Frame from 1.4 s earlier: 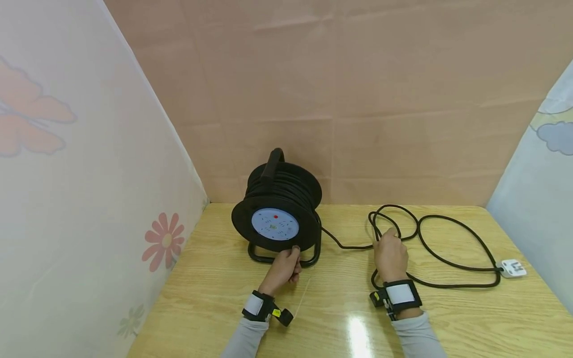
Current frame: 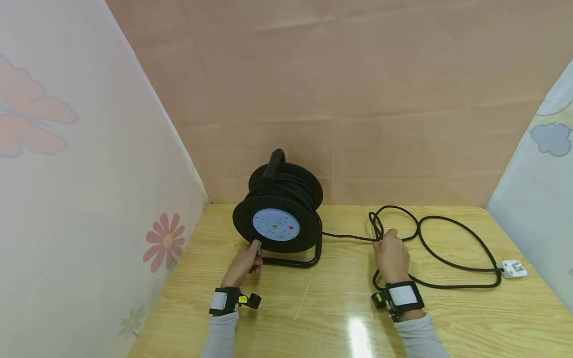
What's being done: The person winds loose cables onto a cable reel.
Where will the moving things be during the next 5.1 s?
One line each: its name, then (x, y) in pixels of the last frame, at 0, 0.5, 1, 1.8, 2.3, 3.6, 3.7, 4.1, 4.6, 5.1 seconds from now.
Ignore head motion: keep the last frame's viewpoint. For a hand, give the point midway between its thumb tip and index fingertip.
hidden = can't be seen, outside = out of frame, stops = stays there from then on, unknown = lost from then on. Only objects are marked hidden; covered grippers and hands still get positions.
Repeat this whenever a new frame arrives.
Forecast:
left hand: (262, 253) (252, 245) (248, 240) (243, 231) (243, 225) (249, 214) (249, 214) (252, 213) (257, 210) (262, 210)

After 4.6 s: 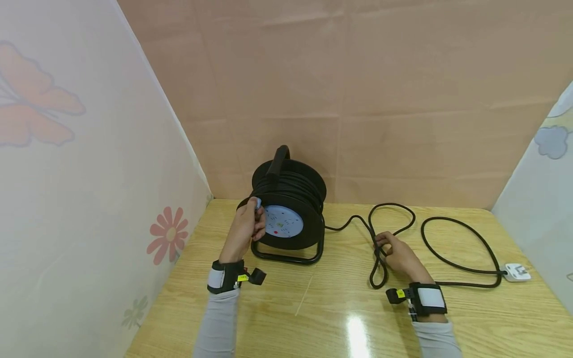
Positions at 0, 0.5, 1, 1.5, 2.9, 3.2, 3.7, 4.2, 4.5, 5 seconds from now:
left hand: (261, 207) (266, 207) (268, 208) (276, 209) (293, 214) (294, 216) (296, 216) (299, 217) (305, 220) (312, 225)
right hand: (386, 251) (382, 247) (386, 243) (385, 242) (387, 239) (387, 238) (381, 240) (380, 242) (381, 244) (373, 244)

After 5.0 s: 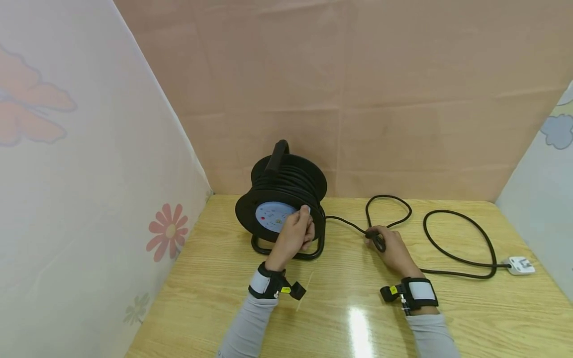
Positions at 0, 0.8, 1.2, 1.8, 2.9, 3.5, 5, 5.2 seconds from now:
left hand: (311, 221) (314, 224) (317, 228) (321, 231) (324, 237) (325, 240) (319, 248) (318, 249)
right hand: (373, 239) (369, 239) (367, 240) (363, 240) stops

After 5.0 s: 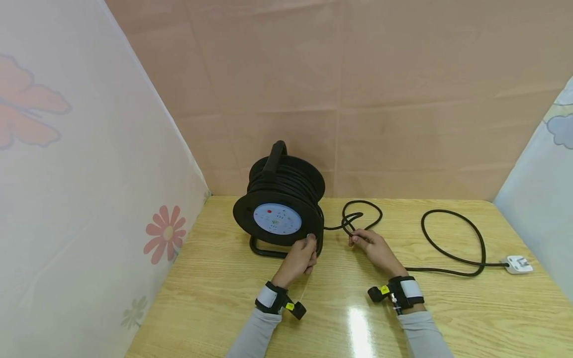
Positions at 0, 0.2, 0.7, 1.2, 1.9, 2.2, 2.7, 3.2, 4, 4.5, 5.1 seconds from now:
left hand: (317, 249) (317, 250) (314, 252) (313, 253) (312, 254) (311, 254) (309, 254) (309, 253) (304, 254) (301, 255) (299, 256)
right hand: (357, 240) (357, 240) (357, 238) (355, 235) (354, 234) (357, 233) (354, 236) (346, 243) stops

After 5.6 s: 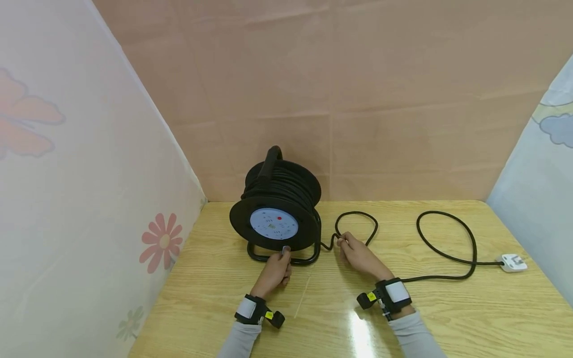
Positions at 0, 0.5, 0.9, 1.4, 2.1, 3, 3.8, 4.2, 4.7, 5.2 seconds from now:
left hand: (292, 260) (288, 259) (284, 259) (279, 259) (269, 257) (261, 253) (250, 247) (246, 243) (244, 241) (241, 237)

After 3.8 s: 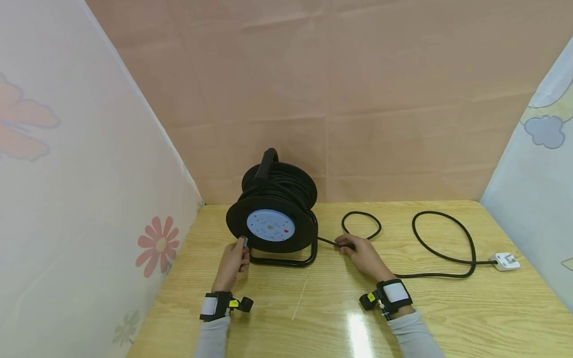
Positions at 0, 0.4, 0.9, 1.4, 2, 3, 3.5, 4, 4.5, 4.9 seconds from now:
left hand: (247, 248) (243, 245) (241, 242) (238, 239) (236, 234) (235, 231) (236, 225) (237, 223) (243, 219) (245, 218)
right hand: (343, 248) (343, 247) (345, 243) (346, 239) (349, 237) (354, 239) (359, 234) (358, 232) (353, 234) (351, 235)

